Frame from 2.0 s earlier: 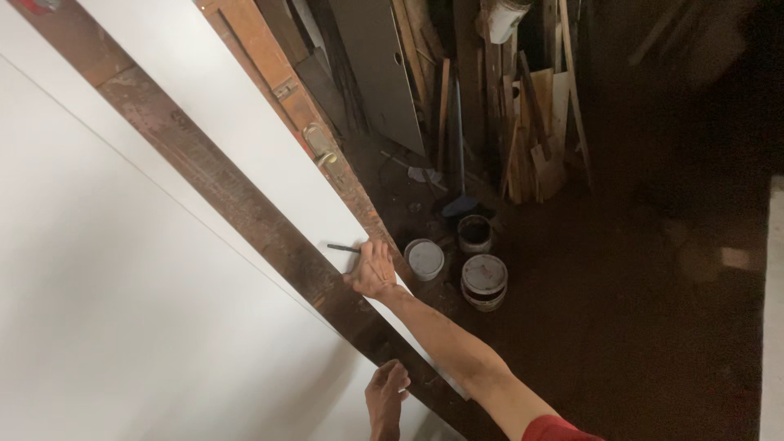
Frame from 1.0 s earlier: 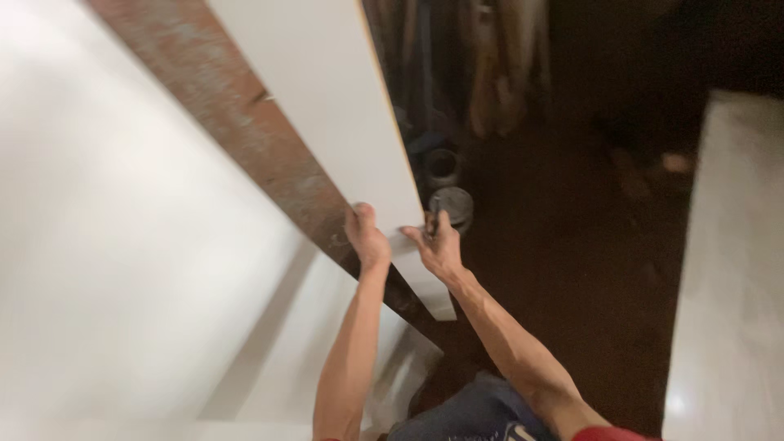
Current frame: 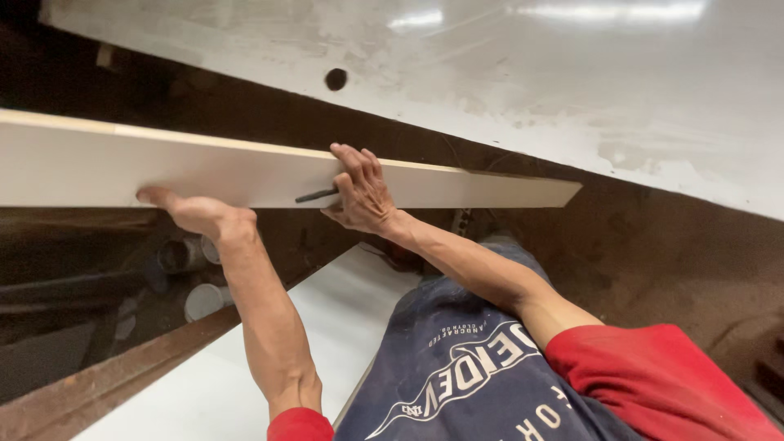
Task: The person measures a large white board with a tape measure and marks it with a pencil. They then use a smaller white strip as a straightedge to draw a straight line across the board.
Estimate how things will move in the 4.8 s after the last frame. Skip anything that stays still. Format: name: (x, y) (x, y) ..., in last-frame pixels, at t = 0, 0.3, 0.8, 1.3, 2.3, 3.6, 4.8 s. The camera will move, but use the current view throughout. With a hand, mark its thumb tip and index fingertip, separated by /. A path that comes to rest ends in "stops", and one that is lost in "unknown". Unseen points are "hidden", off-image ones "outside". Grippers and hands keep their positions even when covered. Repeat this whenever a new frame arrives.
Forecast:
long white wooden strip: (227, 173) (313, 190) (396, 156) (512, 114) (481, 72) (555, 73) (720, 40)
black pen: (320, 195) (366, 215) (447, 183) (556, 99) (618, 88) (621, 74) outside
left hand: (140, 197)/(156, 167) (224, 186)/(246, 170) (333, 141)/(355, 126) (442, 78)/(459, 71) (516, 67)/(511, 106) (554, 82)/(539, 112) outside
right hand: (322, 206)/(337, 181) (390, 225)/(402, 208) (469, 209)/(483, 183) (577, 136)/(594, 98) (621, 124)/(643, 96) (619, 100)/(653, 85) outside

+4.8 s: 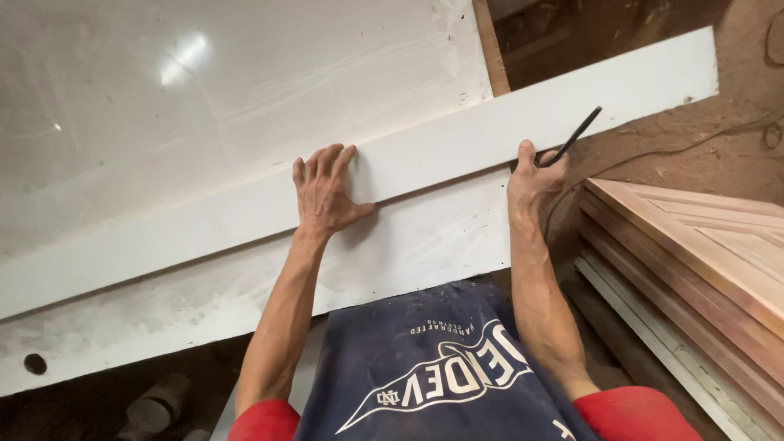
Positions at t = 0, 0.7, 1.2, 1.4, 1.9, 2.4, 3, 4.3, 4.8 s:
long white wooden strip: (251, 212) (244, 193) (242, 189) (240, 185) (239, 186) (201, 218) (231, 144) stops
black pen: (573, 137) (555, 147) (541, 154) (513, 165) (441, 160) (458, 124) (225, 276) outside outside
left hand: (374, 215)/(351, 149) (376, 202)/(352, 142) (376, 194)/(351, 138) (379, 194)/(351, 138) (380, 198)/(352, 141) (381, 203)/(349, 135) (215, 368)/(220, 364) outside outside
right hand: (527, 143)/(539, 157) (523, 141)/(526, 162) (512, 142)/(516, 164) (492, 143)/(501, 162) (442, 148)/(444, 159) (462, 143)/(460, 146) (233, 289)/(249, 286) outside outside

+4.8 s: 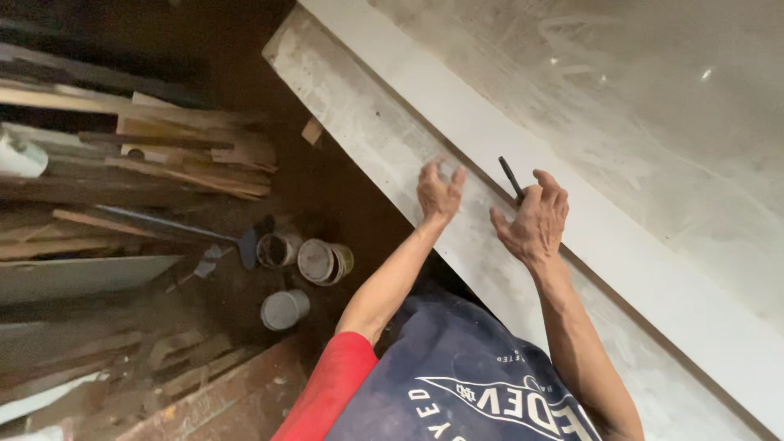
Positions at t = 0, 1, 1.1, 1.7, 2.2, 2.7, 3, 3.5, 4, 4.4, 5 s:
long white wooden strip: (637, 263) (534, 232) (532, 231) (527, 237) (528, 240) (527, 239) (528, 242) (582, 275) (585, 290) (552, 259) (524, 224)
black pen: (512, 180) (434, 85) (432, 84) (431, 91) (428, 93) (431, 92) (433, 94) (421, 88) (419, 79) (427, 76) (446, 79)
left hand: (462, 170)/(442, 157) (382, 49)/(357, 34) (383, 50)/(358, 34) (381, 45)/(356, 29) (378, 45)/(354, 26) (386, 49)/(358, 30) (387, 45)/(358, 29) (383, 25)/(350, 27) (382, 25)/(349, 25) (386, 15)/(351, 20) (390, 13)/(357, 21)
right hand: (495, 212)/(521, 199) (421, 104)/(443, 83) (420, 103)/(443, 81) (423, 101)/(445, 83) (424, 100)/(443, 83) (423, 101)/(444, 89) (422, 100)/(448, 96) (423, 105)/(447, 97) (421, 103)/(445, 92) (417, 90)/(447, 86) (433, 81)/(453, 87)

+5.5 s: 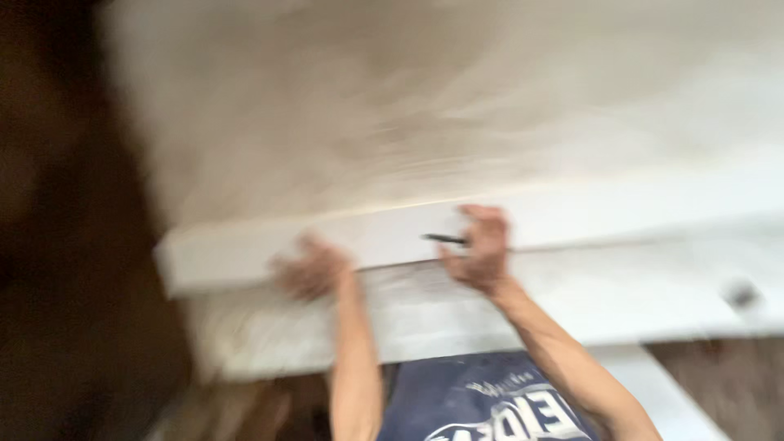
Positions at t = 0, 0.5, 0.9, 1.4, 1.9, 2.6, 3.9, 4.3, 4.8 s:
long white wooden strip: (612, 208) (684, 149) (684, 149) (684, 149) (684, 149) outside outside outside outside
black pen: (447, 239) (626, 265) outside outside outside outside outside outside outside
left hand: (301, 235)/(272, 261) (475, 223)/(429, 213) (728, 250)/(722, 224) outside outside outside outside outside outside
right hand: (445, 241)/(467, 238) (610, 278)/(640, 283) outside outside outside outside outside outside outside

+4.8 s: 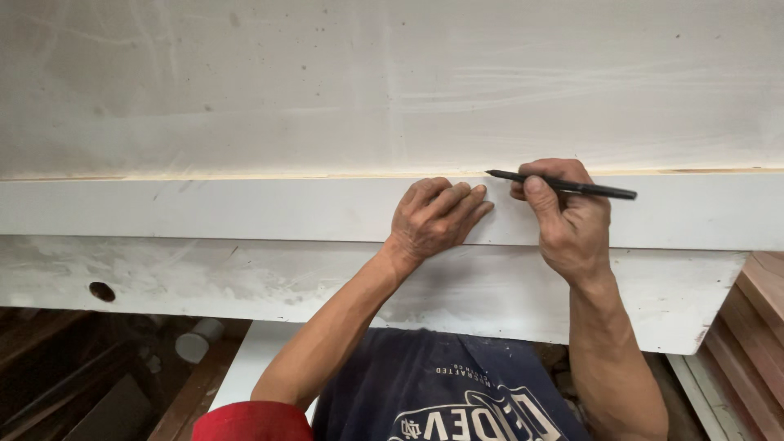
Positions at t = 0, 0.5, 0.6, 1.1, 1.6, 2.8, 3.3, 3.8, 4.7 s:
black pen: (561, 185) (521, 171) (570, 174) (551, 179) outside (401, 156) (120, 163) (167, 167) (428, 173)
left hand: (487, 205)/(481, 191) (487, 203)/(482, 188) (487, 203)/(482, 189) (485, 205)/(479, 191) (487, 202)/(480, 190) (354, 208)/(343, 193) (204, 207)/(109, 191) (203, 208)/(106, 187) (205, 215)/(121, 187)
right hand: (526, 180)/(526, 176) (502, 169)/(503, 168) (547, 167)/(547, 169) (533, 174)/(534, 173) outside (382, 162)/(390, 158) (104, 169)/(112, 163) (158, 172)/(165, 168) (412, 166)/(416, 172)

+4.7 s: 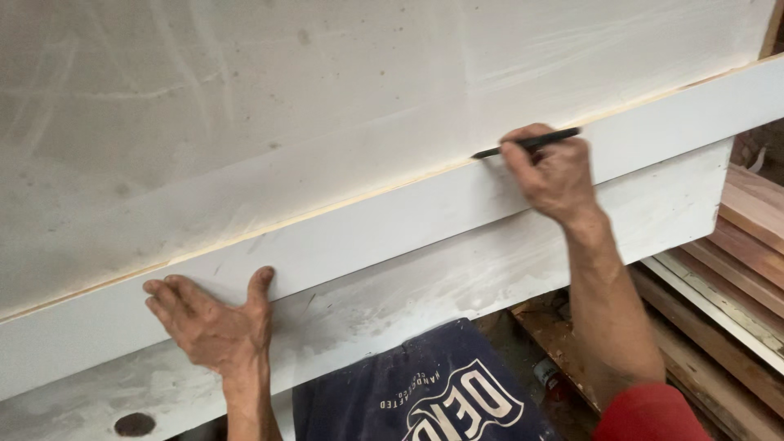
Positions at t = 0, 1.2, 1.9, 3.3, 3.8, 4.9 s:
black pen: (527, 143) (39, 293) outside outside outside outside
left hand: (270, 274)/(163, 278) (92, 323)/outside (34, 346)/outside outside outside outside
right hand: (511, 141)/(507, 147) (24, 309)/(29, 298) outside outside outside outside

